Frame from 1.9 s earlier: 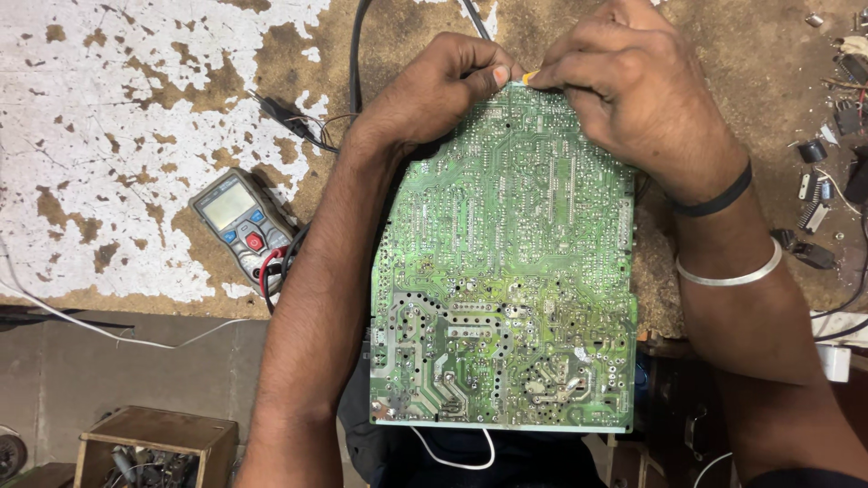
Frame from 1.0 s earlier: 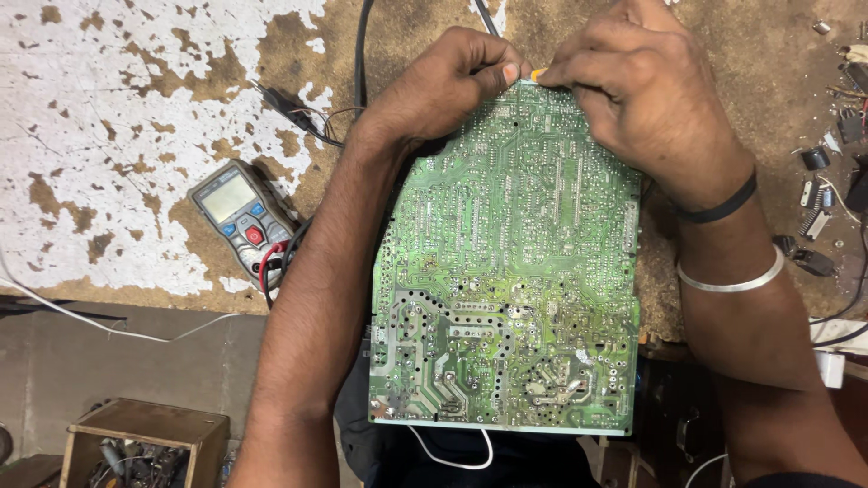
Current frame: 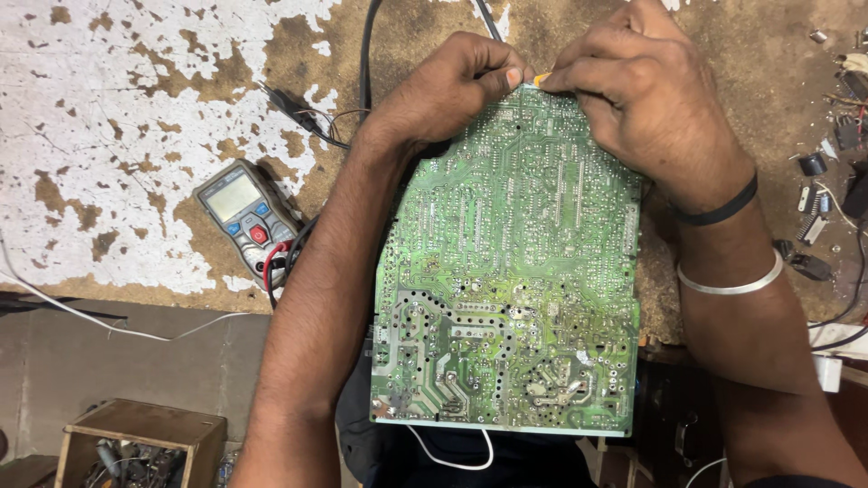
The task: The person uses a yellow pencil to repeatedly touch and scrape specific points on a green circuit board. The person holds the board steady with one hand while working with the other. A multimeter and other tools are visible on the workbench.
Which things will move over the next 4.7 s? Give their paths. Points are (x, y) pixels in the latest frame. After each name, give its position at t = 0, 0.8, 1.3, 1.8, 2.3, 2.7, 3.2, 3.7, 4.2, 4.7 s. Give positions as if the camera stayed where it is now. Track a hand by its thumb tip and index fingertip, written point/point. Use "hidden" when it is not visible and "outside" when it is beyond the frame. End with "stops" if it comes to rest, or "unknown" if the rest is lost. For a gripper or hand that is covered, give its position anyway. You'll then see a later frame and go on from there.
yellow pencil-like tweezers: (542, 79) (545, 80) (545, 77) (545, 78) (541, 78) (544, 80) (545, 79) (574, 62) (666, 35) (617, 19)
left hand: (529, 75)/(528, 95) (532, 71)/(530, 90) (526, 73)/(521, 96) (526, 74)/(517, 99) (528, 74)/(522, 97) (524, 74)/(527, 92) (524, 72)/(511, 102) (518, 75)/(521, 94) (515, 74)/(523, 92) (512, 76)/(515, 81)
right hand: (581, 84)/(555, 86) (590, 82)/(560, 88) (587, 81)/(560, 87) (591, 85)/(564, 89) (579, 87)/(556, 89) (577, 89)/(550, 87) (581, 82)/(554, 87) (563, 74)/(569, 45) outside/(637, 35) (587, 8)/(580, 42)

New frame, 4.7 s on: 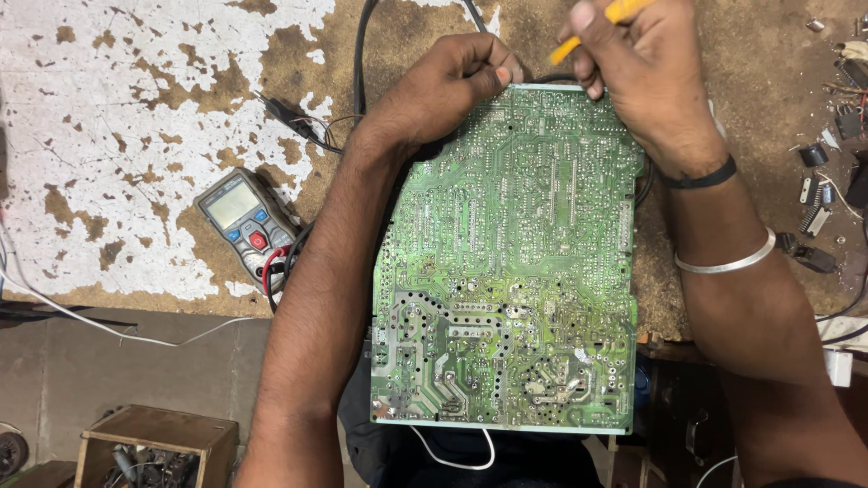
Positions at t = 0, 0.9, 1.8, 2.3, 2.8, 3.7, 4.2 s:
yellow pencil-like tweezers: (609, 16) (538, 39) (561, 27) (591, 28) (584, 27) (594, 28) (592, 27)
right hand: (578, 7)/(573, 41) outside/(530, 32) (542, 26)/(543, 61) (565, 37)/(555, 59) (569, 32)/(555, 55) (552, 41)/(546, 65) (551, 40)/(545, 67)

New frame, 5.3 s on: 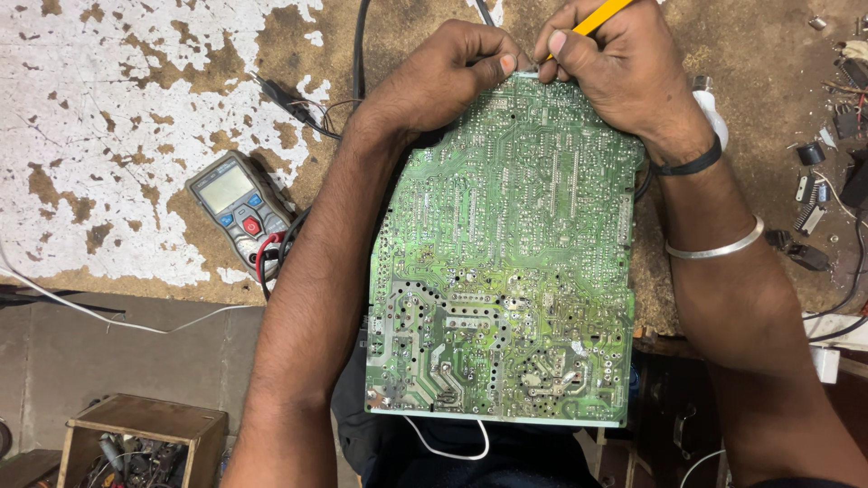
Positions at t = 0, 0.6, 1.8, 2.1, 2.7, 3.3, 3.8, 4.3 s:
yellow pencil-like tweezers: (595, 19) (593, 18) (573, 16) stops
right hand: (551, 32)/(545, 58) (549, 31)/(544, 60) (539, 27)/(541, 52) (538, 29)/(541, 50) (536, 30)/(535, 42) (536, 32)/(536, 47) (537, 29)/(539, 50) (531, 37)/(530, 49)

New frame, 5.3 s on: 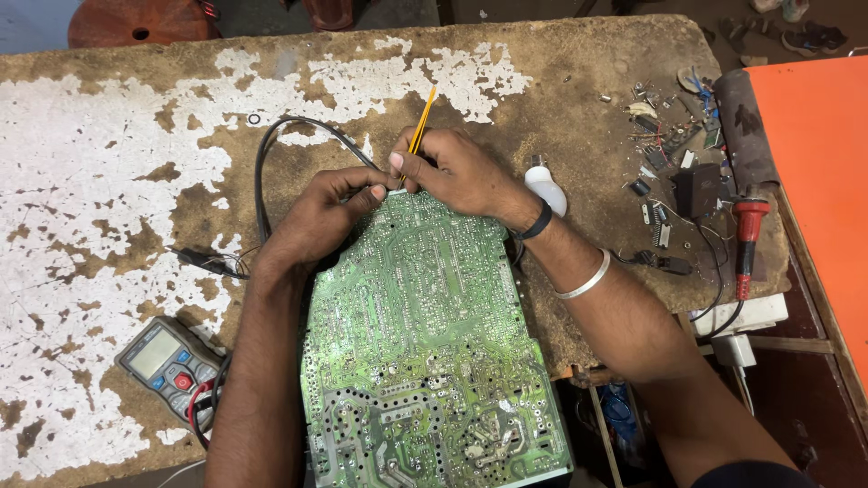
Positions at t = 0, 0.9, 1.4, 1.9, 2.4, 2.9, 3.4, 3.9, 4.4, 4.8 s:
yellow pencil-like tweezers: (419, 130) (437, 115) (412, 115) (414, 115) (419, 112) (444, 117) (454, 142) (458, 147) (462, 140) (461, 149)
left hand: (386, 192)/(400, 190) (401, 184)/(404, 194) (399, 182)/(404, 191) (399, 180)/(405, 189) (404, 179)/(407, 191) (400, 177)/(412, 190) (388, 176)/(414, 183) stops
right hand: (391, 158)/(399, 176) (410, 142)/(418, 160) (389, 140)/(398, 165) (392, 137)/(400, 157) (399, 135)/(408, 154) (416, 141)/(416, 152) (422, 180)/(422, 165) (427, 186)/(424, 171) stops

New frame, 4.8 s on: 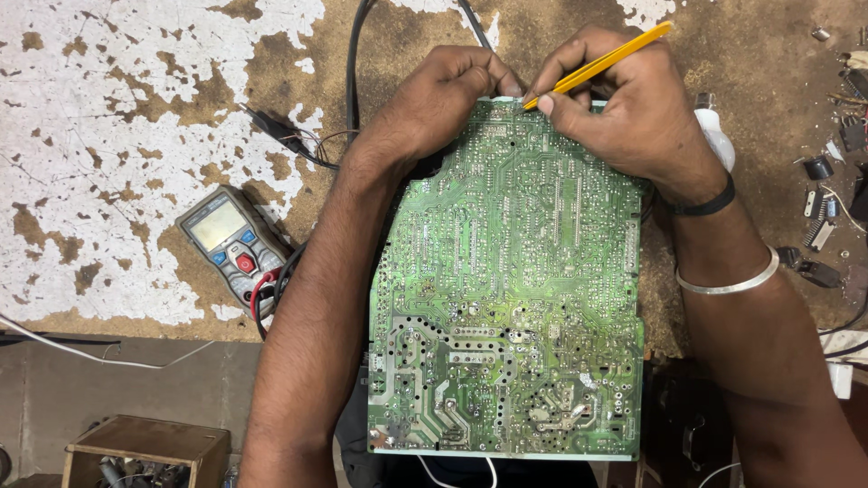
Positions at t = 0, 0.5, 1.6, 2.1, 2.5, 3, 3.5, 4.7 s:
yellow pencil-like tweezers: (598, 65) (593, 65) (604, 62) (596, 67) (593, 71) (572, 98) (565, 103) (560, 100)
left hand: (493, 78)/(513, 97) (501, 79)/(496, 111) (503, 83)/(499, 107) (503, 83)/(495, 110) (504, 81)/(498, 107) stops
right hand: (539, 103)/(547, 86) (539, 106)/(543, 89) (546, 115)/(551, 101) (547, 112)/(550, 98) (542, 117)/(547, 103) (519, 141)/(519, 125) (516, 147)/(518, 127) (510, 141)/(512, 121)

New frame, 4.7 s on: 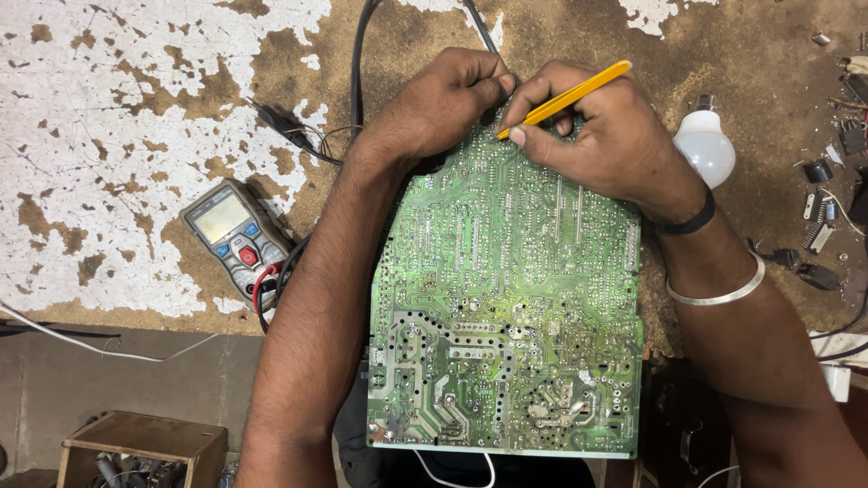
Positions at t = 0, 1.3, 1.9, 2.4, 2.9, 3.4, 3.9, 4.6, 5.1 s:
yellow pencil-like tweezers: (563, 100) (573, 95) (567, 99) (571, 94) (576, 81) (571, 88) (569, 88) (575, 83) (569, 91)
left hand: (507, 81)/(505, 105) (507, 79)/(500, 109) (510, 79)/(507, 105) (510, 77)/(504, 107) (504, 65)/(495, 98) (502, 53)/(499, 84) stops
right hand: (512, 141)/(515, 120) (521, 137)/(523, 122) (516, 139)/(521, 121) (520, 135)/(524, 120) (521, 122)/(526, 103) (520, 125)/(524, 107) (515, 128)/(519, 111) stops

